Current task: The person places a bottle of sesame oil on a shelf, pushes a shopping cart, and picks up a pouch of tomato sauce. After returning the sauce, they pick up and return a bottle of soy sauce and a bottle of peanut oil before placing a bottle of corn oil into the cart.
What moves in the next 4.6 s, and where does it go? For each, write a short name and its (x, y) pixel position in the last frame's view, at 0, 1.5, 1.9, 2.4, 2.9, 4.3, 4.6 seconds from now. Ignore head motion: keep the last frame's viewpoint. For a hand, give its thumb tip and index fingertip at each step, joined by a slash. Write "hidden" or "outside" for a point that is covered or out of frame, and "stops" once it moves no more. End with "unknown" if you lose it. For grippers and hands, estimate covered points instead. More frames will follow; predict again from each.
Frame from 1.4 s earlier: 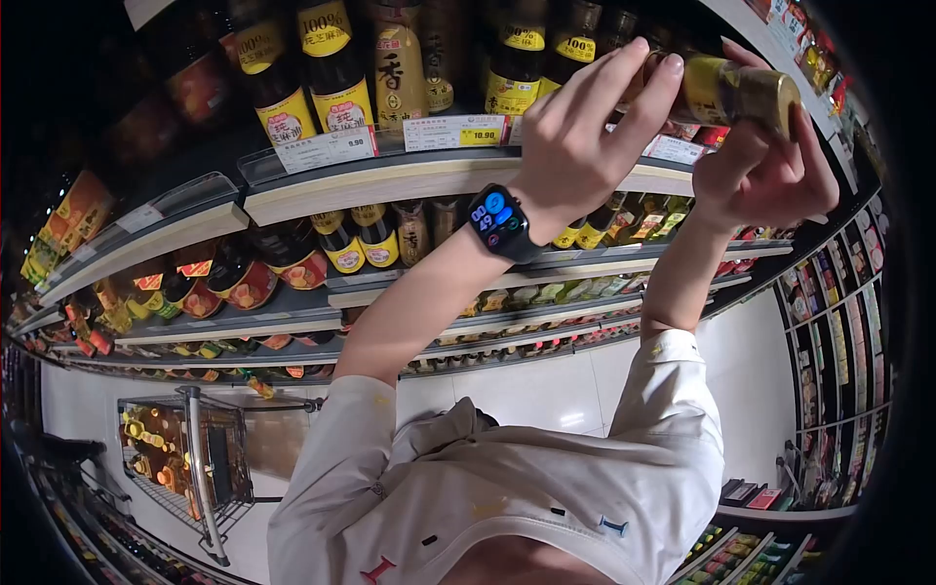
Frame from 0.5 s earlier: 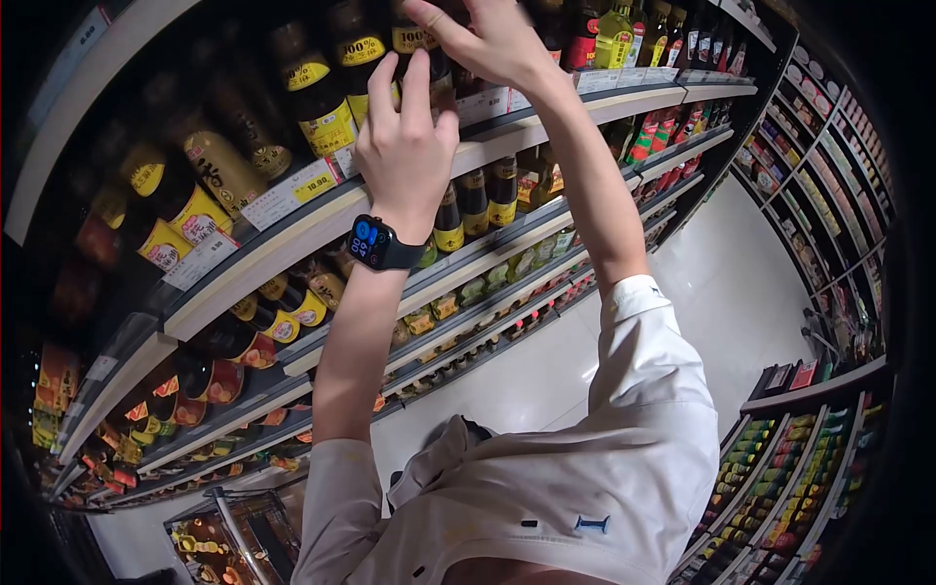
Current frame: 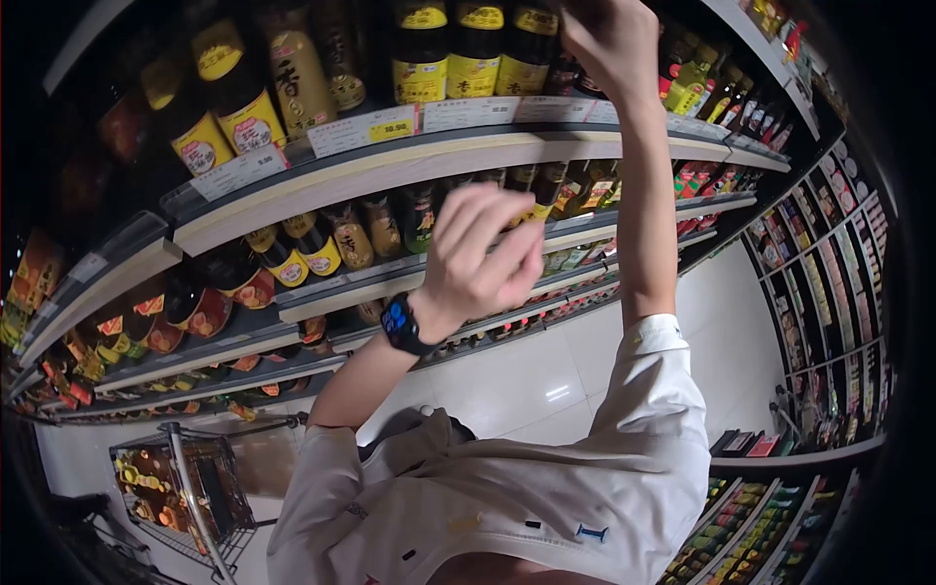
metal shopping cart: (178, 494) (117, 541) (106, 508) (88, 498) (79, 501) hidden (50, 478)
left hand: (527, 234)/(535, 222) (218, 582)/outside (216, 582)/(218, 583) (177, 580)/(182, 578) (152, 572)/(156, 570) (82, 510)/(82, 511) (78, 492)/(89, 504)
right hand: (558, 1)/outside (172, 477)/(175, 474) (172, 475)/(172, 471) (149, 487)/(150, 482) (129, 490)/(130, 484) (76, 468)/(80, 464) (69, 467)/(74, 462)

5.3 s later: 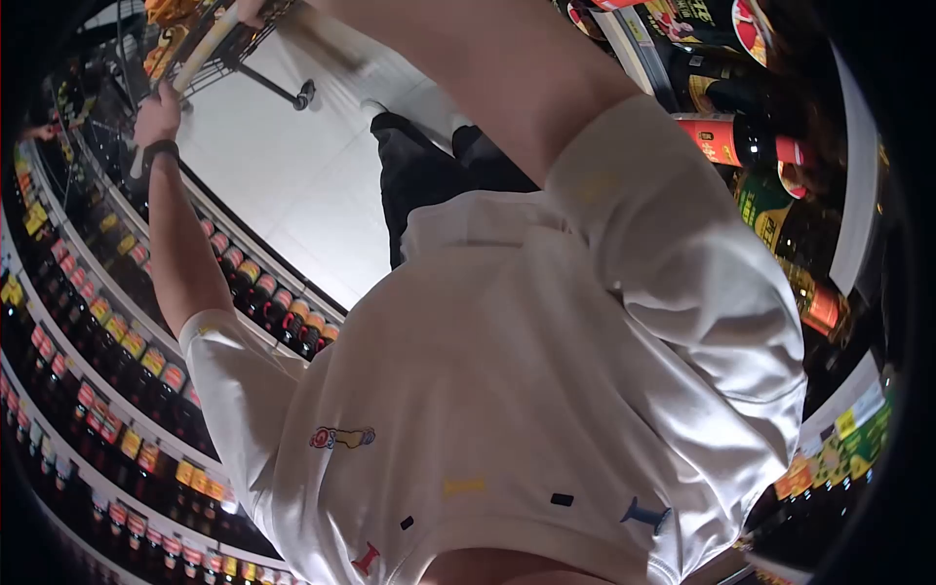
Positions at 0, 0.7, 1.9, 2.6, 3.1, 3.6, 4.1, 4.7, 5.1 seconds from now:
metal shopping cart: (197, 32) (268, 122) (504, 292) (560, 369) (584, 396) (589, 413) (605, 432) (613, 441) (620, 446)
left hand: (167, 80)/(163, 95) (280, 166)/(273, 173) (520, 366)/(502, 357) (561, 417)/(548, 410) (583, 437)/(572, 431) (595, 445)/(586, 439) (602, 456)/(593, 452) (615, 462)/(608, 457) (619, 464)/(614, 461)
right hand: (271, 37)/(291, 16) (416, 106)/(416, 85) (595, 316)/(601, 309) (615, 384)/(621, 378) (624, 407)/(630, 402) (629, 417)/(634, 415) (633, 436)/(636, 433) (641, 442)/(644, 439) (643, 446)/(646, 444)

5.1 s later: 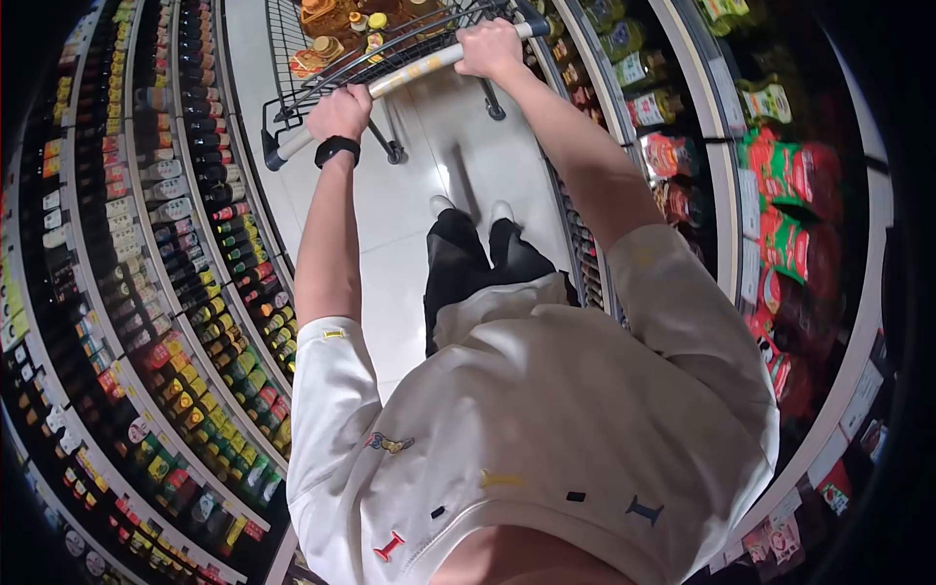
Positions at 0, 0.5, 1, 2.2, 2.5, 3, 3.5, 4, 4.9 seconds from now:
metal shopping cart: (373, 37) (399, 118) (442, 192) (496, 372) (504, 392) stops
red tomato sauce pouch: hidden hidden hidden (499, 555) (499, 555) (502, 430) outside outside outside
left hand: (352, 85)/(347, 103) (391, 201)/(386, 208) (444, 326)/(434, 324) (451, 491)/(447, 490) (432, 442)/(427, 437) (471, 344)/(460, 331) (557, 515)/(561, 505) (592, 552)/(605, 541) (613, 513)/(622, 504)
right hand: (464, 59)/(469, 45) (505, 177)/(514, 162) (541, 299)/(549, 288) (552, 489)/(567, 465) (525, 391)/(537, 372) (505, 297)/(503, 289) (577, 556)/(577, 557) (602, 563)/(607, 554) (640, 533)/(647, 524)

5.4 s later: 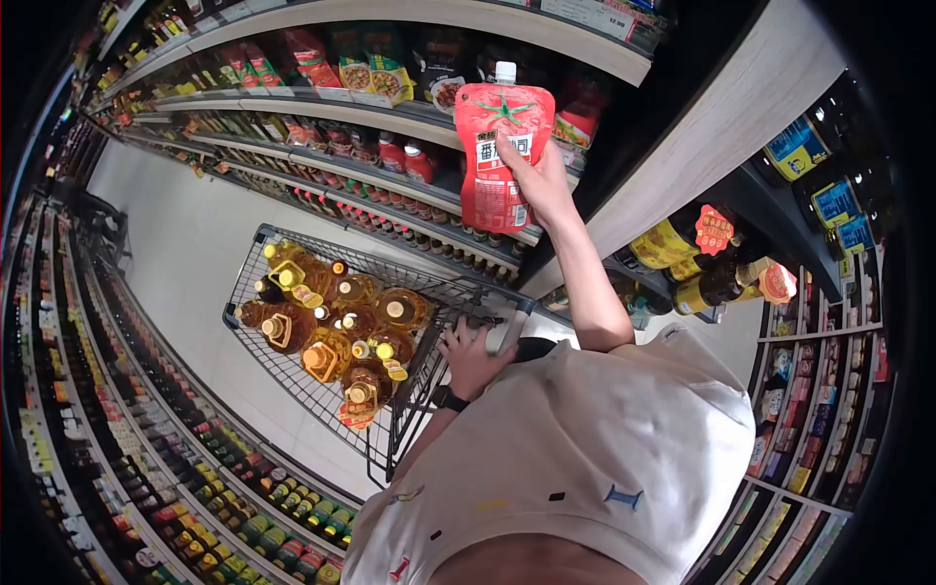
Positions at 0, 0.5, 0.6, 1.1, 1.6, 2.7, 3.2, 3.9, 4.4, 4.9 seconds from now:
metal shopping cart: (355, 339) (338, 324) (331, 317) (311, 307) (279, 300) (231, 260) (231, 260) (231, 260) (239, 265) (207, 267)
red tomato sauce pouch: (500, 154) (486, 112) (482, 100) (374, 66) (308, 63) (238, 118) (254, 76) (292, 61) stops
left hand: (511, 349)/(490, 325) (485, 321)/(461, 303) (480, 312)/(455, 295) (446, 294)/(428, 282) (394, 288)/(382, 282) (260, 178)/(276, 164) (268, 89)/(249, 77) (277, 96)/(269, 92) (260, 386)/(268, 403) (235, 369)/(240, 380)
right hand: (501, 139)/(497, 130) (492, 123)/(485, 119) (489, 118)/(483, 114) (403, 75)/(401, 74) (335, 40)/(333, 42) (248, 93)/(226, 116) (243, 91)/(256, 67) (243, 143)/(246, 113) (313, 257)/(298, 245) (279, 249)/(269, 242)

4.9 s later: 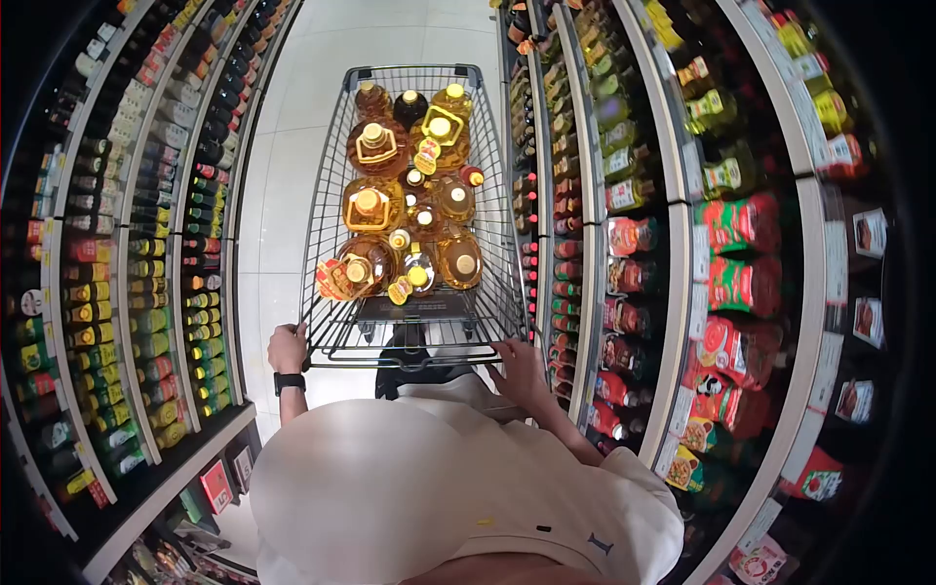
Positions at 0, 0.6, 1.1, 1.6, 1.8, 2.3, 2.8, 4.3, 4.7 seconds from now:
metal shopping cart: (415, 219) (400, 93) (425, 14) outside outside outside outside outside outside
left hand: (304, 324)/(295, 330) (302, 178)/(292, 189) (325, 74)/(313, 82) (352, 10)/(340, 15) outside outside outside outside outside
right hand: (491, 368)/(495, 345) (489, 215)/(486, 193) (487, 97)/(486, 83) (488, 21)/(488, 12) (487, 0)/outside outside outside outside outside

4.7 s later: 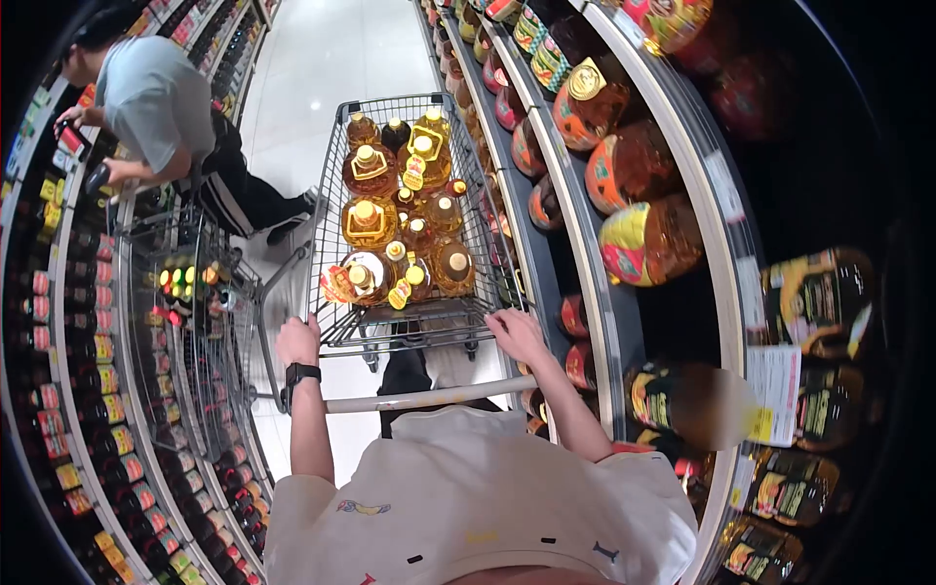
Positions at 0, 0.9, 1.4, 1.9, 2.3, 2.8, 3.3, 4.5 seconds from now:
metal shopping cart: (407, 234) (385, 56) (380, 18) outside outside outside outside outside
large dark oil bottle with beige label: (396, 135) (396, 135) (396, 135) (396, 135) outside outside outside outside
left hand: (311, 314)/(301, 329) (307, 105)/(304, 114) (315, 57)/(305, 64) outside outside outside outside outside
right hand: (488, 319)/(495, 321) (439, 94)/(447, 101) (423, 37)/(428, 42) (417, 5)/(420, 5) outside outside outside outside

